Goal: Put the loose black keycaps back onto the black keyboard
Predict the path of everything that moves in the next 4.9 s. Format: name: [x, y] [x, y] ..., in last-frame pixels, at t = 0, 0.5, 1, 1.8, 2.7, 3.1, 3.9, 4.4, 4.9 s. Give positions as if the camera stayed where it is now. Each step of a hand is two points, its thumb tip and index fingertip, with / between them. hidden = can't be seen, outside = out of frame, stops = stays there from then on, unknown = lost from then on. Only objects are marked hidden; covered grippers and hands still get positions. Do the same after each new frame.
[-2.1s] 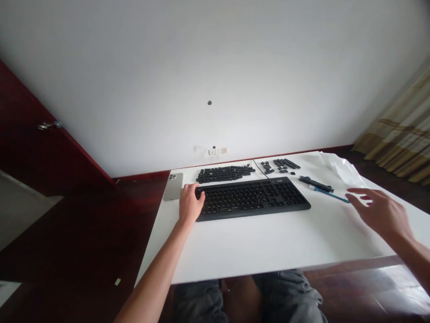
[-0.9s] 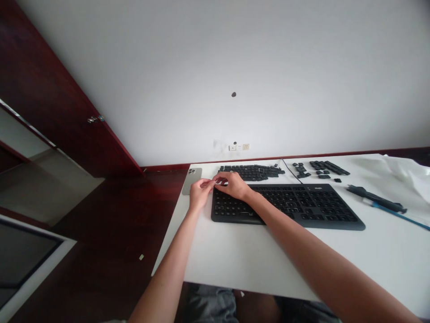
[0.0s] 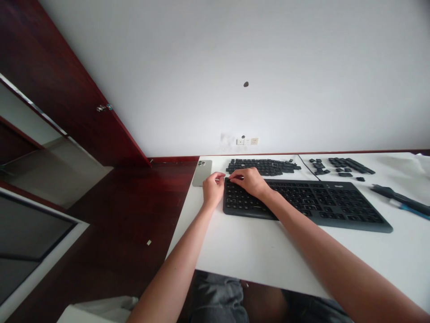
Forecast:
black keycap: hidden hidden hidden hidden hidden hidden [233, 157] [233, 158] [228, 147]
left hand: [222, 177]/[226, 177] [223, 179]/[228, 179] [222, 180]/[228, 179] [227, 179]/[228, 181] [226, 177]/[228, 179] [227, 159]/[229, 159] [233, 157]/[233, 160] [233, 159]/[233, 161] [228, 146]/[227, 146]
right hand: [233, 179]/[229, 180] [233, 180]/[228, 181] [233, 181]/[228, 181] [233, 180]/[230, 184] [233, 189]/[227, 189] [262, 294]/[246, 291] unknown

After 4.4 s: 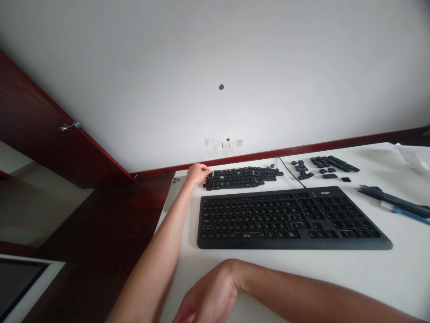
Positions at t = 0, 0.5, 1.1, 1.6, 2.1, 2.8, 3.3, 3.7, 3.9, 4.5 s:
black keycap: [211, 170] [199, 162] [199, 180] [209, 190] [215, 195] [213, 194] [214, 193] [216, 189] [225, 181] [286, 172]
left hand: [211, 171]/[211, 174] [198, 160]/[198, 161] [196, 178]/[198, 178] [211, 197]/[208, 189] [215, 201]/[215, 195] [211, 193]/[211, 192] [210, 193]/[213, 190] [210, 189]/[212, 185] [202, 181]/[201, 181] [200, 179]/[203, 183]

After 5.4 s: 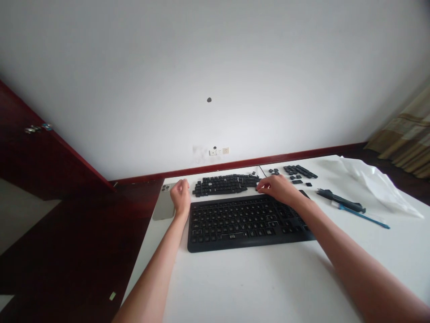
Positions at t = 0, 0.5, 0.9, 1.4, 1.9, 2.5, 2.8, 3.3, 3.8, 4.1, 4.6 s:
right hand: [261, 189]/[258, 191] [278, 171]/[275, 171] [279, 172]/[274, 171] [295, 165]/[291, 166] [298, 162]/[295, 162] [291, 128]/[291, 127] [267, 150]/[266, 153] [257, 173]/[255, 175] stops

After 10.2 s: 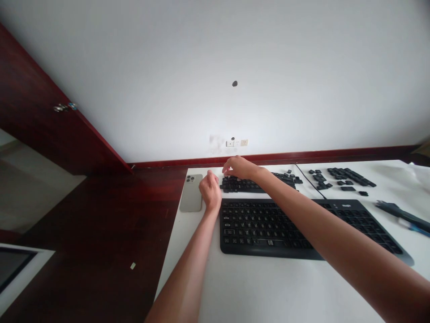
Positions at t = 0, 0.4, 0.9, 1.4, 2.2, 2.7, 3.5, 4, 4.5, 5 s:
black keycap: [225, 175] [227, 176] [232, 204] [241, 198] [236, 203] [238, 205] [236, 207] stops
right hand: [227, 174]/[224, 175] [229, 176]/[227, 177] [238, 202]/[231, 204] [246, 200]/[240, 199] [240, 206]/[235, 204] [241, 208]/[234, 197] [240, 209]/[235, 212] [241, 209]/[235, 212] [240, 209]/[234, 210] [240, 211]/[231, 199]

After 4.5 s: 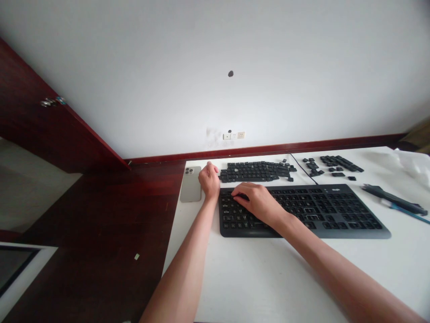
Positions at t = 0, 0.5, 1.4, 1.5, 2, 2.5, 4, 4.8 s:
black keycap: hidden hidden hidden hidden hidden [222, 167] [223, 167] [224, 203]
right hand: [237, 197]/[232, 197] [237, 198]/[229, 187] [223, 162]/[220, 163] [224, 162]/[220, 164] [225, 165]/[223, 167] [225, 168]/[222, 170] [226, 166]/[222, 168] [230, 205]/[223, 206]

